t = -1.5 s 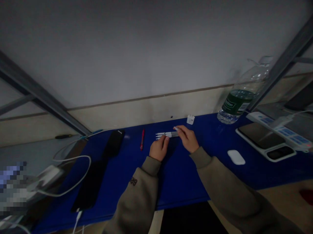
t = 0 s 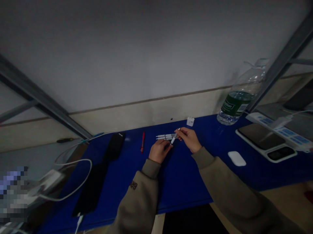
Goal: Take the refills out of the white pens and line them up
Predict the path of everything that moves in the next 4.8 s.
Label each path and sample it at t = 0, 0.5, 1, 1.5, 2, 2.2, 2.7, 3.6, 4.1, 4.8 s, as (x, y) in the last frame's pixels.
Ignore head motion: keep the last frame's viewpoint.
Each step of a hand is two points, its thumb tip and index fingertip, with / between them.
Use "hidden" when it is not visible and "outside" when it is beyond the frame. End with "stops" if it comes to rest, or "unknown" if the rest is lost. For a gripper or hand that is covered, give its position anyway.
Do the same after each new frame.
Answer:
white pen: (174, 138) (151, 134) (151, 138) (146, 140) stops
left hand: (172, 146)/(171, 145) (151, 141)/(149, 143) (151, 143)/(149, 146) (148, 144)/(144, 146) (157, 142)/(155, 141) (169, 146)/(168, 141) (168, 144)/(168, 141) (167, 142)/(167, 143) (164, 141)/(165, 139) (168, 143)/(167, 140)
right hand: (177, 131)/(175, 132) (181, 127)/(176, 132) (181, 128)/(177, 134) (179, 131)/(177, 136) (175, 141)/(176, 140) (173, 144)/(174, 142) (173, 141)/(174, 140) (173, 141)/(170, 142) (173, 135)/(171, 138) (172, 142)/(169, 135)

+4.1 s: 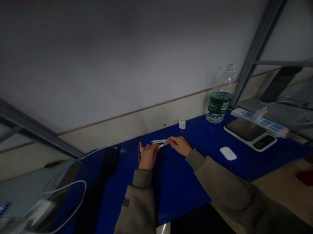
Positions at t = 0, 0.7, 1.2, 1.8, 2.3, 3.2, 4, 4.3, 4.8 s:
white pen: (163, 145) (166, 146) (166, 147) (165, 146) (157, 150) (163, 148) (159, 146) stops
grey pen barrel: hidden hidden hidden hidden (173, 135) (183, 130) stops
left hand: (160, 148)/(161, 146) (164, 150)/(163, 147) (164, 150)/(164, 149) (164, 150)/(163, 152) (162, 147)/(158, 157) (165, 150)/(165, 148) (161, 148)/(161, 147) stops
right hand: (168, 142)/(167, 144) (167, 148)/(164, 142) (168, 144)/(164, 142) (168, 146)/(165, 140) (175, 134)/(172, 133) (168, 141)/(165, 143) (169, 142)/(165, 143) (169, 140)/(165, 142) (168, 144)/(166, 144)

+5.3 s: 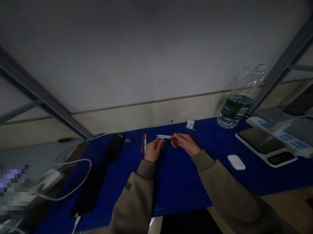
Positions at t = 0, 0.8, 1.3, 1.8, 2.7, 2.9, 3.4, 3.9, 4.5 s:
right hand: (176, 135)/(170, 138) (181, 130)/(170, 138) (181, 130)/(170, 138) (181, 130)/(170, 138) (180, 129)/(170, 138) (181, 129)/(170, 138) (181, 129)/(169, 138) (181, 129)/(170, 138) (174, 138)/(170, 138)

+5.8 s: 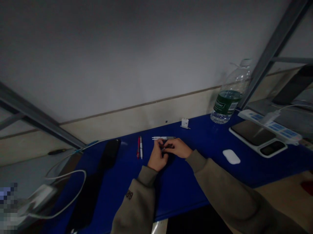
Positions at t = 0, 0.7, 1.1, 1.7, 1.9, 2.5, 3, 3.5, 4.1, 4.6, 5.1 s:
white pen: (163, 149) (161, 150) (157, 148) (154, 149) (155, 149) (156, 149) (158, 148) (164, 146) stops
grey pen barrel: (185, 127) (185, 127) (185, 127) (186, 129) (182, 130) (174, 134) (169, 138) hidden hidden hidden hidden
left hand: (165, 154)/(165, 143) (167, 147)/(161, 152) (163, 144)/(158, 153) (161, 143)/(155, 154) (160, 143)/(155, 154) (163, 145)/(158, 155) (163, 146)/(158, 154) (166, 149)/(164, 147) (165, 147)/(164, 147) (165, 148)/(165, 146) (164, 146)/(164, 148)
right hand: (164, 151)/(163, 149) (166, 142)/(158, 143) (178, 131)/(173, 126) (182, 134)/(185, 129) (182, 134)/(185, 130) (173, 134)/(172, 131) (171, 135)/(169, 135) (166, 143)/(167, 145) (166, 144)/(164, 142) (165, 143)/(165, 143) (166, 142)/(166, 145)

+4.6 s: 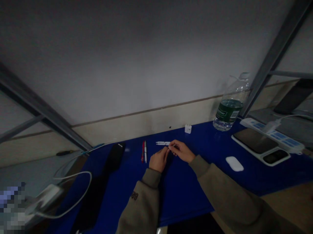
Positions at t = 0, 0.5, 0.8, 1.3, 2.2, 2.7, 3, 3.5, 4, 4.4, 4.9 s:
white pen: (169, 148) (168, 148) (172, 152) (169, 149) (165, 144) (180, 147) (183, 146) stops
left hand: (170, 152)/(169, 150) (168, 150)/(168, 153) (173, 154)/(171, 150) (171, 152)/(169, 151) (158, 143)/(162, 143) (177, 156)/(176, 158) (173, 154)/(172, 158) (168, 150)/(167, 155) (169, 151)/(168, 156) (170, 152)/(169, 155) (172, 154)/(172, 156)
right hand: (170, 148)/(169, 147) (170, 147)/(170, 149) (171, 146)/(176, 154) (170, 146)/(171, 152) (173, 142)/(170, 142) (188, 132)/(183, 140) (195, 134)/(193, 142) (197, 133)/(195, 140) (195, 133)/(194, 141) stops

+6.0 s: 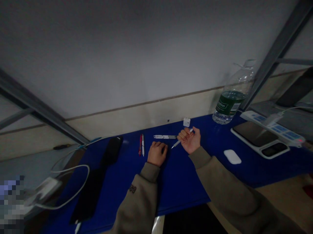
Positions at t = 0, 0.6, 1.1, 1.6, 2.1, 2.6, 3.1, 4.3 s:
white pen: (182, 139) (182, 139) (183, 137) (166, 143) (171, 139) (157, 137) (153, 139) (144, 145)
left hand: (167, 146)/(168, 149) (167, 146)/(167, 149) (164, 143)/(167, 147) (164, 141)/(163, 142) (167, 145)/(167, 145) (157, 143)/(157, 143) (152, 144)/(151, 147) (163, 145)/(161, 148)
right hand: (193, 127)/(192, 135) (194, 127)/(191, 135) (185, 126)/(177, 128) (167, 146)/(162, 140) (176, 133)/(176, 134) (170, 136)/(168, 136) (169, 137)/(168, 140) (173, 141)/(172, 140)

